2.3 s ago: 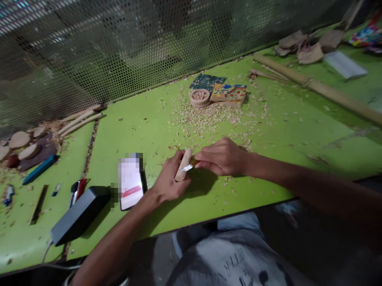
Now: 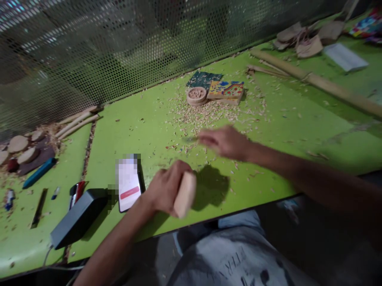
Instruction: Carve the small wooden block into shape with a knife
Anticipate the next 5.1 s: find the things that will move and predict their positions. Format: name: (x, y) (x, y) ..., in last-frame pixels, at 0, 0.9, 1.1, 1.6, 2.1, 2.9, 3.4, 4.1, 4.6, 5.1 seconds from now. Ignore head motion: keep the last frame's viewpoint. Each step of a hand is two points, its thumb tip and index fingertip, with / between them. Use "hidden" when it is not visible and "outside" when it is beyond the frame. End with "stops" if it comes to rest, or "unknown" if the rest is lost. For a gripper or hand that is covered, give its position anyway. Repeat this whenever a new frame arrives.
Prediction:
small rounded wooden block: (185, 194) (182, 173) (183, 171) (180, 171) (182, 175) (185, 179) (185, 178) (182, 175) (182, 174) (179, 180)
yellow-handled carving knife: (196, 139) (191, 175) (191, 173) (190, 173) (191, 179) (193, 183) (194, 181) (191, 178) (191, 176) (213, 114)
left hand: (186, 194)/(190, 170) (188, 181)/(184, 156) (190, 183)/(186, 156) (185, 182)/(184, 161) (186, 185)/(188, 164) (188, 192)/(192, 170) (189, 190)/(190, 166) (186, 186)/(188, 166) (185, 187)/(189, 171) (183, 189)/(187, 168)
right hand: (204, 141)/(206, 143) (193, 177)/(196, 172) (194, 175)/(196, 172) (193, 176)/(196, 172) (194, 182)/(197, 176) (195, 186)/(199, 178) (196, 184)/(200, 176) (194, 181)/(198, 176) (194, 179)/(197, 174) (209, 125)/(211, 131)

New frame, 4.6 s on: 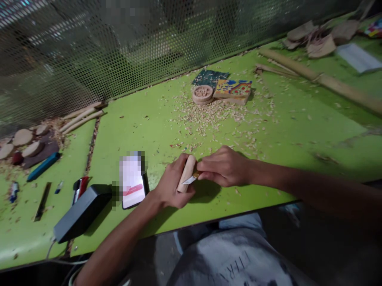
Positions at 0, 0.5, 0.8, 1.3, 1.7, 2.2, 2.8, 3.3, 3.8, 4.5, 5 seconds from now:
small rounded wooden block: (186, 173) (184, 178) (184, 170) (186, 170) (187, 168) (185, 163) (184, 174) (182, 165) (182, 167) (182, 168) (181, 181)
yellow-handled carving knife: (196, 176) (221, 113) (198, 155) (194, 174) (195, 171) (197, 168) (221, 110) (193, 168) (194, 171) (194, 170) (215, 116)
left hand: (189, 186)/(194, 170) (187, 188)/(192, 167) (188, 179)/(187, 158) (191, 181)/(192, 159) (189, 174)/(187, 153) (185, 172)/(180, 147) (185, 179)/(184, 154) (183, 172)/(182, 150) (184, 174)/(183, 152) (184, 177)/(185, 154) (184, 182)/(185, 157)
right hand: (199, 178)/(203, 174) (216, 124)/(218, 130) (201, 159)/(202, 158) (197, 177)/(198, 174) (198, 174)/(200, 171) (201, 170)/(203, 165) (214, 123)/(215, 127) (197, 171)/(197, 169) (198, 174)/(199, 172) (198, 171)/(200, 167) (211, 125)/(213, 130)

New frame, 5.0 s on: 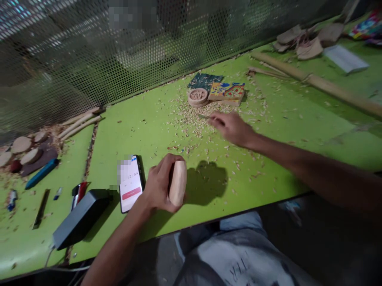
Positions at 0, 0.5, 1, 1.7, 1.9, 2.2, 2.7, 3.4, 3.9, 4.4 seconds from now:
small rounded wooden block: (178, 183) (178, 171) (181, 173) (172, 167) (174, 168) (176, 167) (177, 168) (180, 169) stops
yellow-handled carving knife: (210, 118) (190, 173) (191, 176) (200, 134) (190, 165) (189, 173) stops
left hand: (181, 184)/(182, 159) (183, 179)/(182, 156) (184, 181)/(186, 159) (177, 176)/(177, 157) (180, 176)/(178, 155) (183, 175)/(179, 154) (182, 174)/(179, 154) (184, 176)/(183, 156) stops
right hand: (206, 127)/(209, 132) (194, 177)/(195, 173) (194, 177)/(197, 174) (201, 140)/(200, 138) (193, 169)/(193, 165) (193, 175)/(193, 171) stops

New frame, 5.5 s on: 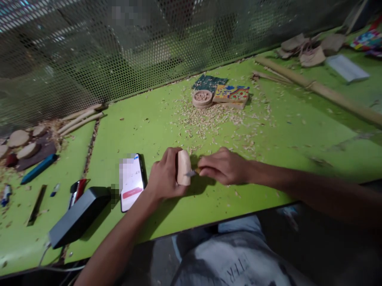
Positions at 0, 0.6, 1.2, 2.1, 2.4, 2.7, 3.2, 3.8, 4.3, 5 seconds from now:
small rounded wooden block: (183, 168) (186, 173) (178, 170) (188, 176) (189, 176) (188, 174) (184, 162) (179, 167) (185, 168) (186, 167)
yellow-handled carving knife: (197, 172) (197, 176) (198, 168) (195, 182) (195, 181) (196, 176) (194, 158) (200, 146) (193, 174) (195, 169)
left hand: (185, 174)/(182, 153) (188, 180)/(187, 157) (183, 176)/(180, 153) (194, 187)/(198, 170) (193, 187)/(198, 174) (195, 185)/(197, 175) (193, 175)/(199, 160) (185, 177)/(185, 162) (190, 179)/(189, 163) (190, 181)/(190, 170)
right hand: (200, 172)/(202, 169) (199, 181)/(204, 176) (203, 172)/(202, 167) (200, 185)/(200, 178) (200, 183)/(202, 176) (199, 177)/(201, 170) (196, 163)/(197, 160) (203, 151)/(205, 151) (198, 177)/(199, 172) (199, 170)/(202, 167)

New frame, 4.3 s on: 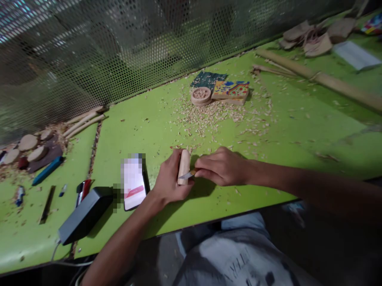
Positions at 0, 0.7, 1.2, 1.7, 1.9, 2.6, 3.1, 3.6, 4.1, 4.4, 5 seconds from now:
small rounded wooden block: (184, 167) (185, 166) (180, 168) (183, 162) (185, 160) (194, 170) (180, 163) (182, 164) (183, 167) (184, 168) (180, 166)
yellow-handled carving knife: (192, 173) (194, 168) (195, 147) (198, 153) (195, 163) (204, 156) (202, 147) (195, 164) (196, 169) (196, 168) (197, 157)
left hand: (189, 178)/(188, 162) (189, 180)/(189, 169) (188, 179)/(186, 160) (190, 170)/(179, 149) (196, 170)/(180, 149) (211, 187)/(202, 154) (187, 170)/(188, 155) (186, 172)/(182, 150) (187, 174)/(185, 153) (188, 174)/(187, 154) (183, 172)/(179, 151)
right hand: (196, 175)/(198, 171) (197, 169)/(201, 166) (201, 145)/(204, 147) (195, 166)/(200, 157) (192, 180)/(193, 163) (206, 164)/(192, 158) (203, 156)/(197, 152) (198, 168)/(200, 165) (198, 171)/(202, 166) (197, 172)/(201, 167) (199, 160)/(203, 159)

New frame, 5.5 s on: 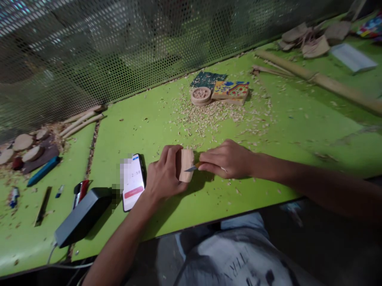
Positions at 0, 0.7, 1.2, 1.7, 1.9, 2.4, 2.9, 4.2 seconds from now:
small rounded wooden block: (186, 165) (187, 176) (184, 169) (185, 169) (184, 169) (183, 166) (186, 169) (173, 164)
yellow-handled carving knife: (198, 166) (218, 118) (197, 169) (197, 170) (200, 161) (200, 165) (194, 174) (225, 106)
left hand: (187, 172)/(182, 149) (186, 178)/(183, 154) (186, 174)/(182, 151) (188, 175)/(184, 152) (187, 179)/(184, 154) (185, 173)/(181, 151) (189, 180)/(192, 160) (180, 176)/(185, 159)
right hand: (199, 168)/(204, 165) (211, 129)/(215, 133) (200, 171)/(204, 168) (200, 173)/(204, 168) (205, 150)/(209, 150) (202, 167)/(202, 163) (199, 176)/(198, 172) (217, 118)/(217, 124)

